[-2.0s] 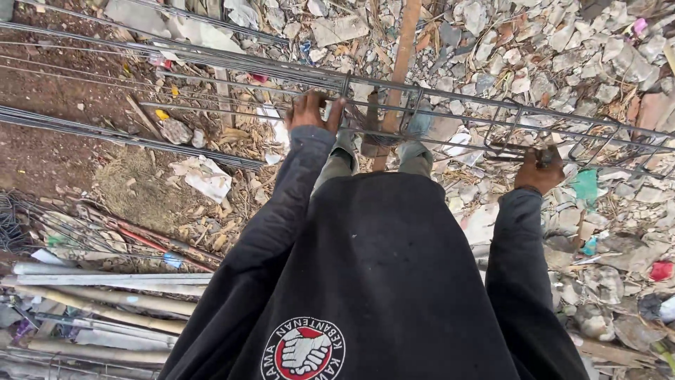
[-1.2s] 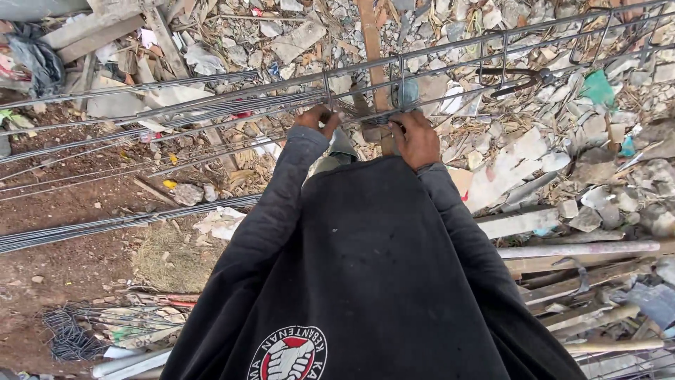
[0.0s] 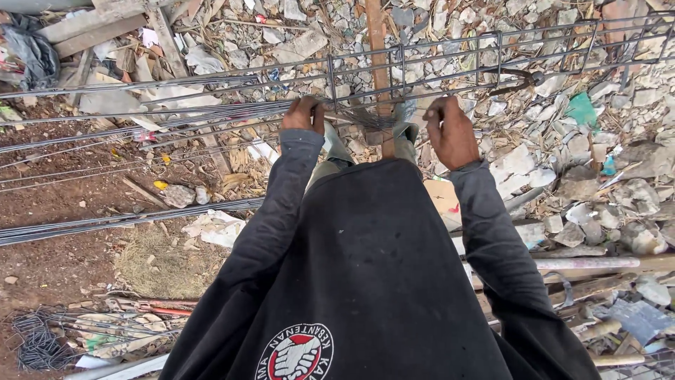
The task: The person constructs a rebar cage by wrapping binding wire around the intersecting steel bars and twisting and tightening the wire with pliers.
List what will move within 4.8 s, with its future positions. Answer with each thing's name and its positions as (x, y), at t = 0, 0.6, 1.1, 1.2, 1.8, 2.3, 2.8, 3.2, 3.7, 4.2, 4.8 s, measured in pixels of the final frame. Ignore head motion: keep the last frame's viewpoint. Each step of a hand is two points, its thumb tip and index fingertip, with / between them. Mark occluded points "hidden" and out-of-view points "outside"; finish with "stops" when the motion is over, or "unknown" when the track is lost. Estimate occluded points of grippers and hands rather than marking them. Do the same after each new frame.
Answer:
square steel stirrup: (332, 82) (351, 91) (315, 86) (296, 83) (250, 65) (250, 65) (258, 77) (285, 68) (295, 71) (295, 76) (304, 75)
thin binding wire piece: (413, 110) hidden hidden hidden (608, 225) (538, 215) (498, 210) (467, 229) (432, 243) (441, 197) (471, 201)
left hand: (320, 106)/(317, 105) (358, 94)/(354, 96) (319, 89)/(318, 91) (299, 89)/(296, 91) (330, 105)/(318, 96) (358, 89)/(319, 81) (264, 81)/(251, 87) (288, 81)/(277, 77) (304, 86)/(297, 85) (302, 87)/(299, 88) (309, 80)/(304, 83)
right hand: (432, 114)/(437, 108) outside/(660, 209) outside/(667, 226) outside/(665, 230) (615, 248)/(609, 249) (564, 243)/(562, 247) (521, 225)/(523, 226) (486, 223)/(489, 225) (446, 239)/(450, 242) (452, 203)/(457, 206) (500, 224)/(497, 229)

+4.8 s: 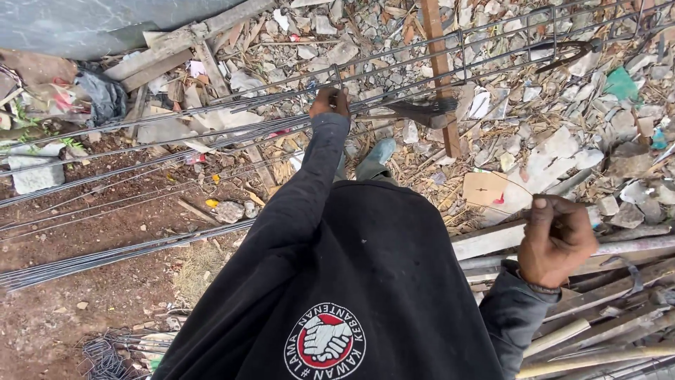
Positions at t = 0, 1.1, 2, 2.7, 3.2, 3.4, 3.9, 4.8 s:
square steel stirrup: (340, 87) hidden (335, 102) stops
thin binding wire piece: (512, 184) (381, 212) (376, 211) (371, 214) (361, 203) (376, 205) (365, 214) (504, 221)
left hand: (343, 91)/(339, 94) (401, 15)/(437, 22) outside outside outside outside outside (478, 202)/(478, 198)
right hand: (544, 203)/(542, 209) (387, 221)/(387, 208) (384, 223)/(383, 213) (382, 225)/(393, 219) (369, 223)/(382, 198) (375, 217)/(386, 192) (364, 227)/(366, 211) (491, 253)/(509, 233)

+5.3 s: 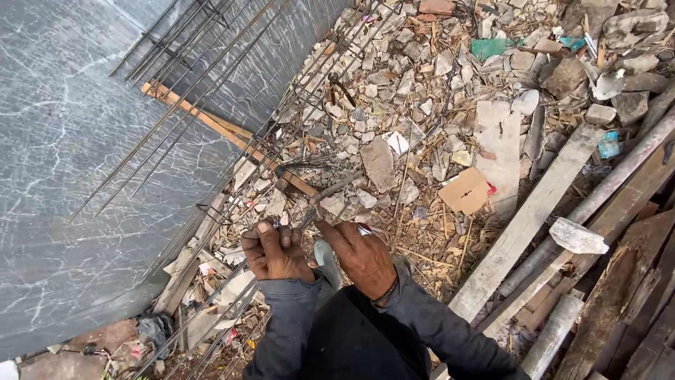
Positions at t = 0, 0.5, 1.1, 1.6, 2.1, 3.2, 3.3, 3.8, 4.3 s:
thin binding wire piece: (316, 220) (306, 266) (338, 175) (323, 242) (330, 261) (360, 177) (350, 191) (341, 200) (312, 201)
thin binding wire piece: (283, 225) (147, 203) (58, 200) (92, 198) (91, 226) hidden hidden hidden hidden
left hand: (261, 229)/(260, 234) (196, 206)/(192, 202) (61, 206)/(78, 205) (75, 203)/(87, 200) (67, 229)/(68, 232) (276, 188)/(271, 178) (286, 190)/(280, 185) (263, 206)/(258, 208) (270, 200)/(261, 199)
right hand: (341, 242)/(322, 218) (321, 268)/(307, 276) (350, 204)/(341, 200) (343, 247)/(335, 247) (382, 270)/(380, 288) (365, 167)/(363, 168) (354, 182)/(353, 183) (346, 194)/(345, 194) (319, 194)/(316, 193)

